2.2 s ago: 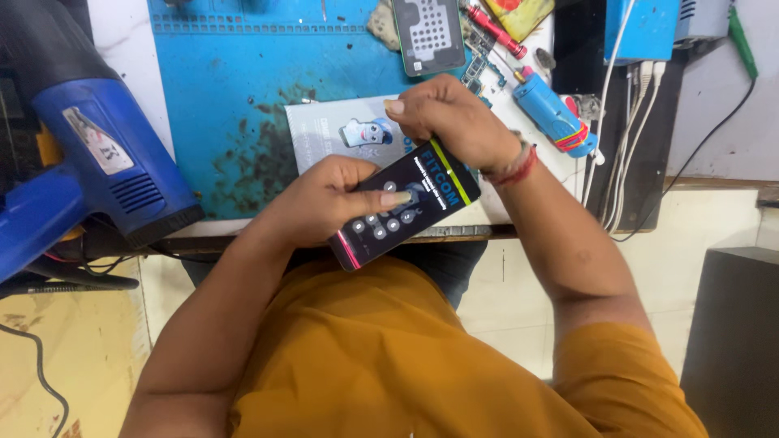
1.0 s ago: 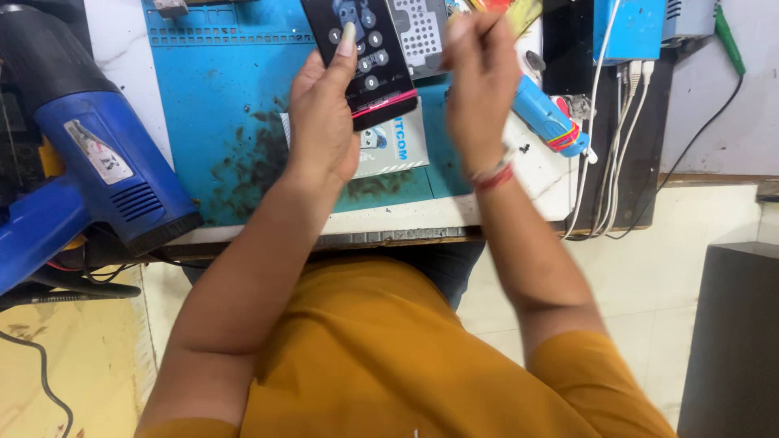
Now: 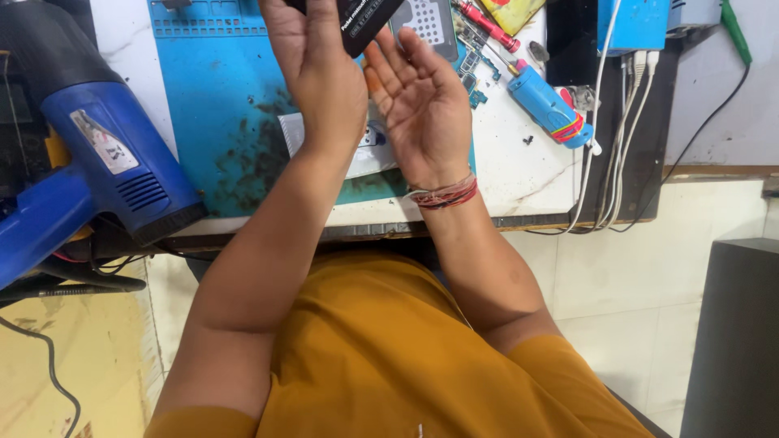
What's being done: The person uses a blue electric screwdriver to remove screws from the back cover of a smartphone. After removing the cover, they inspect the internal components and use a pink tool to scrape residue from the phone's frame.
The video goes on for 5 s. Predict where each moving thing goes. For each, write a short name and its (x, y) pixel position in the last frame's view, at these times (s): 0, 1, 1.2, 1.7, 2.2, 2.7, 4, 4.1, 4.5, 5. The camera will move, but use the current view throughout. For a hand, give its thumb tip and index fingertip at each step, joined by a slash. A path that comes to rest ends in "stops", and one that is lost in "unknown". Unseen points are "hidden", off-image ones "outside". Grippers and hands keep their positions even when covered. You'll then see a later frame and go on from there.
black FITCOM replacement screen with green backing: (363, 18) (368, 117) (371, 128) (378, 128) (378, 121) (220, 141) (234, 146) (233, 141) (230, 144) (247, 170)
smartphone frame: (365, 24) (370, 123) (373, 134) (381, 133) (374, 130) (366, 126) stops
left hand: outside (372, 99)/(357, 85) (386, 137)/(362, 94) (380, 167)/(352, 82) (377, 165)/(338, 70) (267, 166)/(238, 90) (205, 165)/(208, 97) (209, 163)/(214, 97) (222, 143)/(227, 98) (175, 251)/(212, 113)
right hand: (428, 49)/(400, 29) (447, 97)/(451, 74) (450, 113)/(452, 92) (435, 115)/(453, 104) (463, 113)/(470, 104) (325, 192)/(304, 156) (194, 197)/(196, 156) (191, 207)/(199, 159) (215, 183)/(221, 166) (533, 37)/(528, 14)

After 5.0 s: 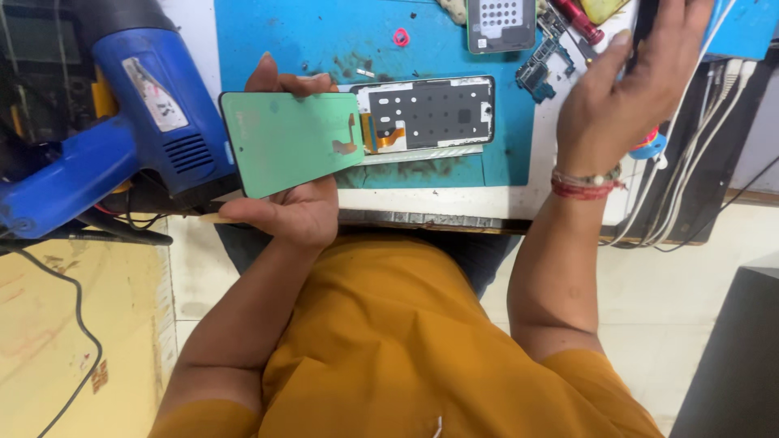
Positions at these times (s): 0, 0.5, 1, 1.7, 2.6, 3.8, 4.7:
black FITCOM replacement screen with green backing: (295, 140) (471, 191) (511, 135) (511, 141) stops
smartphone frame: (424, 116) (424, 116) (431, 106) (412, 112) (415, 109) (404, 108) (398, 110)
pink scraping tool: hidden hidden hidden hidden hidden (506, 53) (502, 21)
flat white FITCOM box: (424, 153) (424, 153) (404, 151) (353, 164) (356, 169) (356, 173) (360, 179)
left hand: (222, 219)/(271, 75) (474, 259)/(467, 114) (435, 184)/(416, 86) (399, 169)/(349, 98) (397, 169)/(353, 98) (399, 175)/(343, 100) (399, 181)/(346, 117)
right hand: (625, 33)/(627, 8) (511, 177)/(497, 154) (547, 149)/(557, 124) (614, 70)/(632, 51) (634, 61)/(634, 57) (516, 65)/(517, 38) (457, 38)/(463, 31)

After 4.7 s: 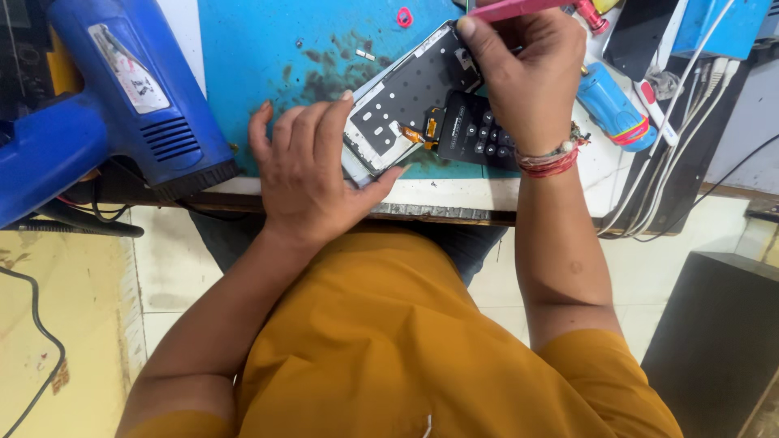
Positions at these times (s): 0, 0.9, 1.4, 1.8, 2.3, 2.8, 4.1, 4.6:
smartphone frame: (411, 97) (401, 106) (393, 103) (406, 101) (403, 101) (405, 100) (392, 100) (390, 106)
pink scraping tool: (517, 8) (492, 23) (449, 74) (503, 28) (507, 30) (511, 30) (431, 101) (444, 93)
left hand: (398, 171)/(346, 100) (398, 177)/(334, 100) (397, 176)/(331, 97) stops
right hand: (469, 22)/(475, 16) (429, 33)/(434, 26) (407, 63)/(411, 57) (438, 30)/(445, 26) (434, 42)/(438, 35) (445, 38)/(450, 35) (409, 70)/(414, 70) (394, 97)/(395, 92)

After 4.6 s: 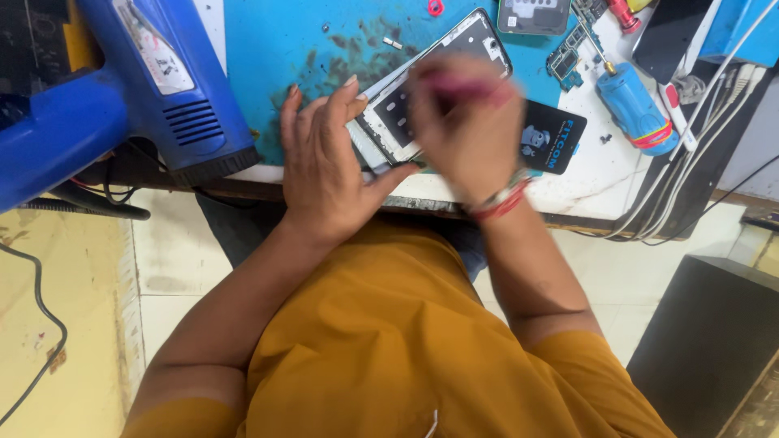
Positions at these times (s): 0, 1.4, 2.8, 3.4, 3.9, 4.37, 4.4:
smartphone frame: (408, 97) (433, 91) stops
pink scraping tool: (465, 86) (557, 67) (547, 78) hidden hidden hidden hidden
flat white FITCOM box: (369, 150) (377, 160) stops
left hand: (410, 165)/(349, 82) (415, 169)/(374, 99) (415, 165)/(385, 111) stops
right hand: (414, 88)/(416, 84) (484, 49)/(496, 41) (501, 101)/(554, 15) (481, 52)/(475, 37) (487, 47)/(479, 34) stops

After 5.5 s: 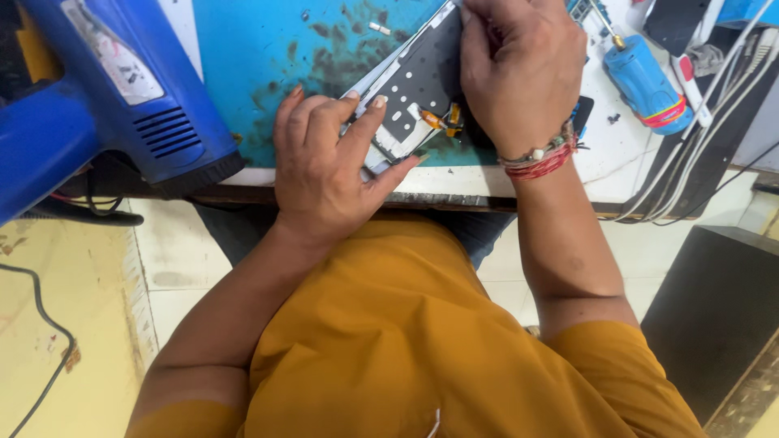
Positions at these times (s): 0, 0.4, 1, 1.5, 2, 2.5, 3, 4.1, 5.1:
smartphone frame: (426, 80) (419, 82) (425, 85) (423, 80) (419, 86) (422, 70) (416, 76) (427, 72) (439, 60)
flat white FITCOM box: (374, 159) (373, 162) (372, 161) (375, 161) (374, 163) (373, 154) (370, 155) (371, 156) (368, 84)
left hand: (412, 164)/(377, 105) (412, 162)/(377, 105) (412, 164)/(377, 108) (412, 163)/(377, 106) (411, 161)/(376, 106) (408, 158)/(375, 105) (406, 158)/(375, 104) (407, 160)/(375, 105) (400, 148)/(347, 93)
right hand: (463, 23)/(463, 18) (464, 27)/(460, 16) (478, 16)/(473, 8) (474, 30)/(465, 20) (468, 32)/(462, 25) (470, 29)/(463, 17) (471, 30)/(466, 20) (478, 8)/outside (382, 132)/(376, 99)

